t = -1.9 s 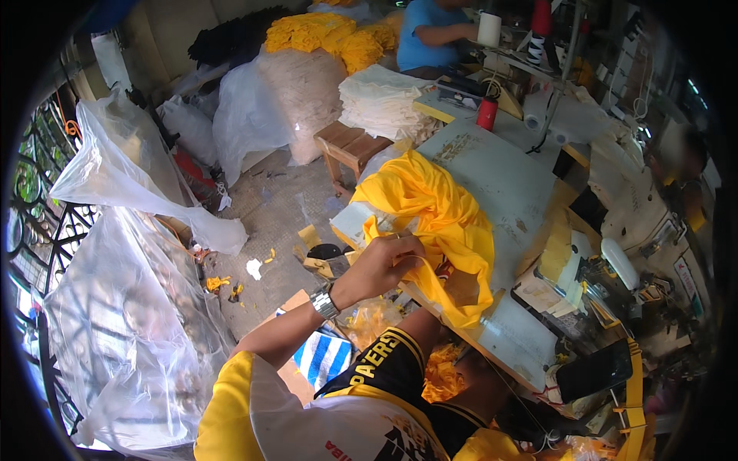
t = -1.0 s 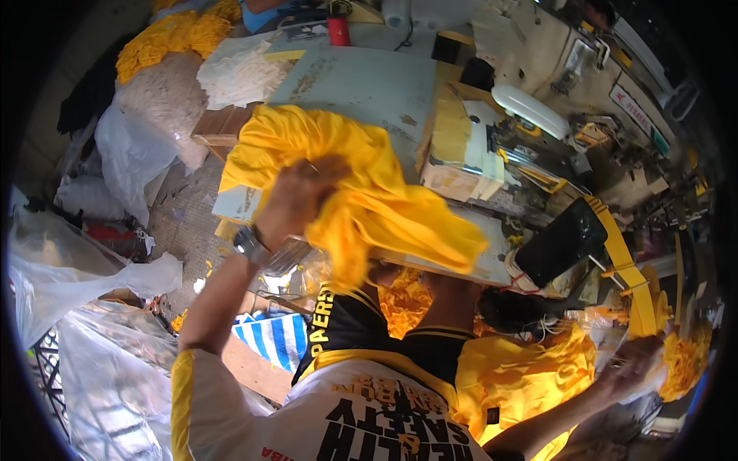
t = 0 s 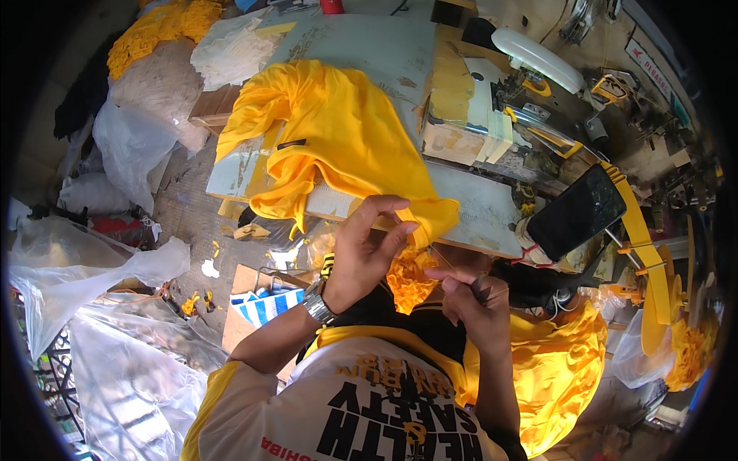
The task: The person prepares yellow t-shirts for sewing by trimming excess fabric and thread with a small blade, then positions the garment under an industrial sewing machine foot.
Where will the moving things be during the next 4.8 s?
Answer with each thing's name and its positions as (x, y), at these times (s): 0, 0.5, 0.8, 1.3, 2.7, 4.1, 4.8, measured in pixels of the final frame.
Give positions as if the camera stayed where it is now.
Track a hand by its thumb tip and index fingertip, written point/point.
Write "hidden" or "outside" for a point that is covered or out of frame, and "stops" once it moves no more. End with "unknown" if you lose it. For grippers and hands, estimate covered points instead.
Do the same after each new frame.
yellow t-shirt with logo and black label: (329, 141) (326, 141) (323, 139) (316, 140) (317, 116) (288, 125) (294, 125)
small metal thread snips: (477, 289) hidden hidden hidden (404, 159) hidden hidden
left hand: (411, 235)/(405, 200) (346, 221)/(361, 178) (356, 214)/(366, 168) (318, 201)/(320, 151) (323, 160)/(325, 153) (366, 169)/(379, 135) (347, 136)/(360, 120)
right hand: (445, 279)/(427, 271) (672, 367)/(682, 351) (493, 245)/(487, 222) (682, 362)/(688, 351) (390, 171)/(396, 163) (644, 365)/(656, 352) (667, 376)/(679, 359)

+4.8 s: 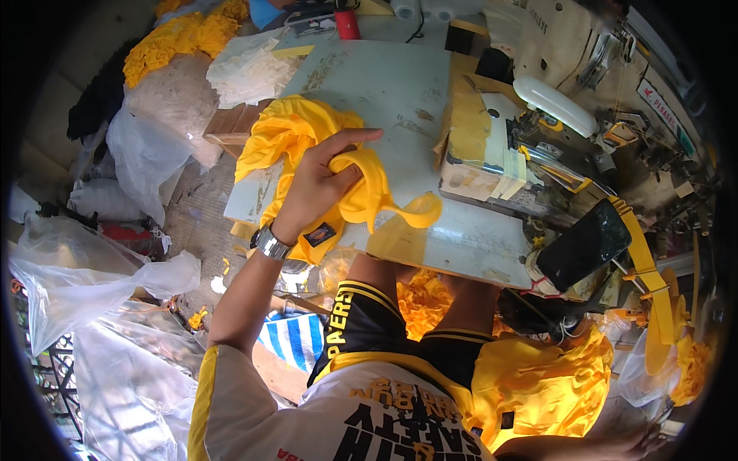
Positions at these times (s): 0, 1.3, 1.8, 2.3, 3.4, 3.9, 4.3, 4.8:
yellow t-shirt with logo and black label: (309, 156) (342, 162) (330, 172) (320, 147) stops
left hand: (362, 170)/(374, 154) outside (404, 206)/(414, 192) (258, 54)/(257, 45) (441, 335)/(453, 321) (426, 271)/(428, 271) (407, 332)/(416, 326) outside
right hand: (670, 391)/(682, 373) (516, 310)/(527, 292) (462, 216)/(464, 203) (483, 310)/(490, 287) (524, 339)/(526, 321) (546, 368)/(550, 350) (479, 344)/(484, 323) (443, 232)/(433, 230)

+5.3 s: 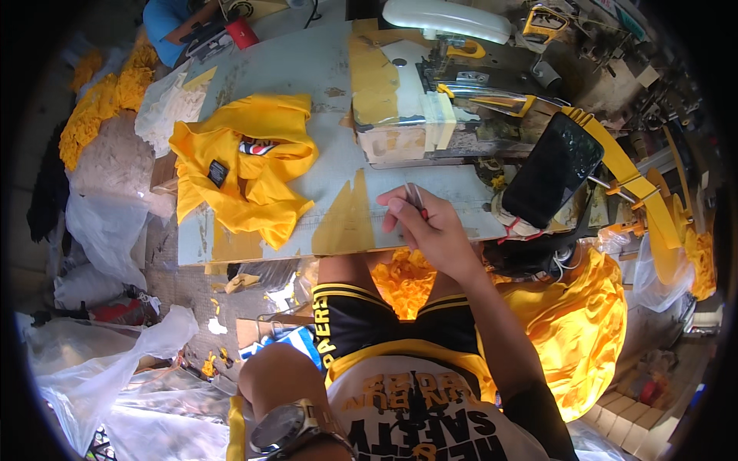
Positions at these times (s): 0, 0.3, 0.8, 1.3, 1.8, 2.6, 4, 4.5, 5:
yellow t-shirt with logo and black label: (244, 161) (244, 161) (240, 169) (238, 168) (262, 204) (324, 248) (313, 234) (341, 229) (365, 211)
small metal thread snips: (416, 201) (413, 198) (247, 145) (244, 117) (212, 208) (489, 262) (428, 222) (456, 245) hidden
left hand: (395, 187)/(398, 174) (384, 184)/(387, 172) (358, 225)/(368, 210) (257, 224)/(248, 209) (276, 322)/(284, 305) (394, 117)/(401, 114) (330, 89)/(331, 83) (407, 111)/(418, 91) (409, 135)/(439, 95)
right hand: (392, 204)/(379, 204) (388, 202)/(378, 205) (250, 151)/(256, 147) (254, 130)/(264, 124) (218, 192)/(205, 194) (456, 258)/(464, 235) (402, 216)/(410, 210) (431, 250)/(426, 253) (479, 252)/(472, 251)

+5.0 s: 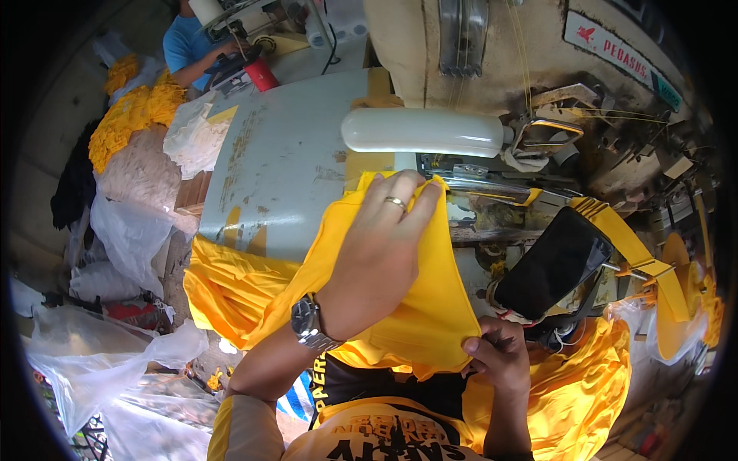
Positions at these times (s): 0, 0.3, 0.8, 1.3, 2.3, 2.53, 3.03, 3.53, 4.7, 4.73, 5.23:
yellow t-shirt with logo and black label: (357, 294) (354, 290) (376, 271) (357, 254) (310, 252) (318, 278) (321, 260) (349, 278) (352, 240) (350, 240) (333, 230)
small metal thread snips: hidden hidden hidden hidden (448, 263) (460, 229) (458, 269) (460, 259) (469, 279) (468, 278) (471, 254)
left hand: (402, 230)/(437, 187) (405, 232)/(434, 189) (388, 186)/(404, 151) (377, 116)/(376, 98) (371, 355)/(373, 332) (412, 400)/(407, 387) (409, 239)/(425, 219) (401, 197)/(414, 175) (393, 139)/(392, 127) (389, 130)/(388, 118) (349, 287)/(350, 286)
right hand: (464, 342)/(459, 339) (467, 357)/(461, 353) (454, 330)/(446, 331) (431, 288)/(429, 297) (404, 255)/(419, 250) (413, 230)/(408, 227) (427, 265)/(424, 273) (424, 251)/(429, 267) (433, 267)/(438, 276) (432, 265)/(438, 275) (432, 247)/(435, 262)

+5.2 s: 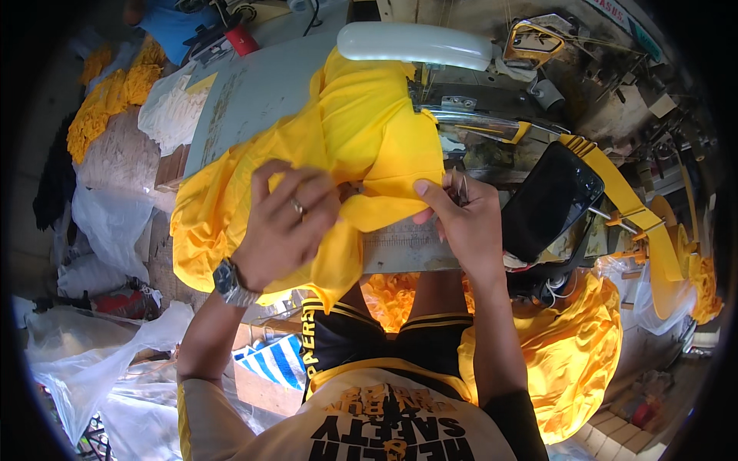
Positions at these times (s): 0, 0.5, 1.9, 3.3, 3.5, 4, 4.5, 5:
yellow t-shirt with logo and black label: (317, 173) (316, 198) (300, 179) (271, 239) (283, 252) (342, 217) (358, 208) (222, 219)
small metal thread snips: (459, 192) (464, 226) (454, 213) hidden hidden hidden hidden hidden
left hand: (335, 232)/(336, 227) (218, 221)/(225, 187) (393, 162)/(415, 150) (329, 322)/(331, 314) (340, 314)/(282, 291) (305, 273)/(283, 244) (335, 294)/(313, 269) (121, 106)/(90, 90)
right hand: (420, 186)/(423, 203) (417, 229)/(417, 235) (412, 196)/(430, 172) (363, 285)/(360, 247) (314, 307)/(309, 285) (325, 336)/(327, 308) (388, 297)/(352, 290) (417, 446)/outside

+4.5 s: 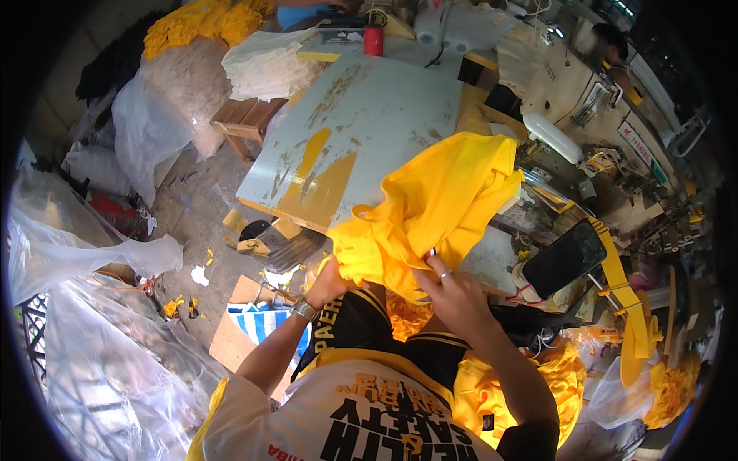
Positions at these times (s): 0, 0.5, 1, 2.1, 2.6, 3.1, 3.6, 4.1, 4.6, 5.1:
yellow t-shirt with logo and black label: (427, 219) (488, 160) (439, 206) (404, 191) (411, 211) (414, 203) (417, 202) (425, 199) (435, 185) (440, 171)
small metal thread snips: hidden hidden (526, 257) (493, 271) (507, 239) (507, 245) (506, 252) hidden hidden hidden
left hand: (360, 287)/(350, 257) (338, 28)/outside (446, 194)/(445, 147) (396, 222)/(415, 205) (401, 251)/(435, 189) (388, 163)/(382, 155) (342, 233)/(384, 171) (343, 206)/(359, 186) (345, 172)/(357, 145) (351, 149)/(354, 125)
right hand: (439, 289)/(420, 272) (492, 374)/(494, 373) (498, 253)/(501, 248) (478, 264)/(483, 269) (486, 234)/(482, 236) (488, 221)/(480, 229) (486, 238)/(481, 249) (487, 235)/(479, 244) (485, 224)/(476, 231) (487, 225)/(481, 236)

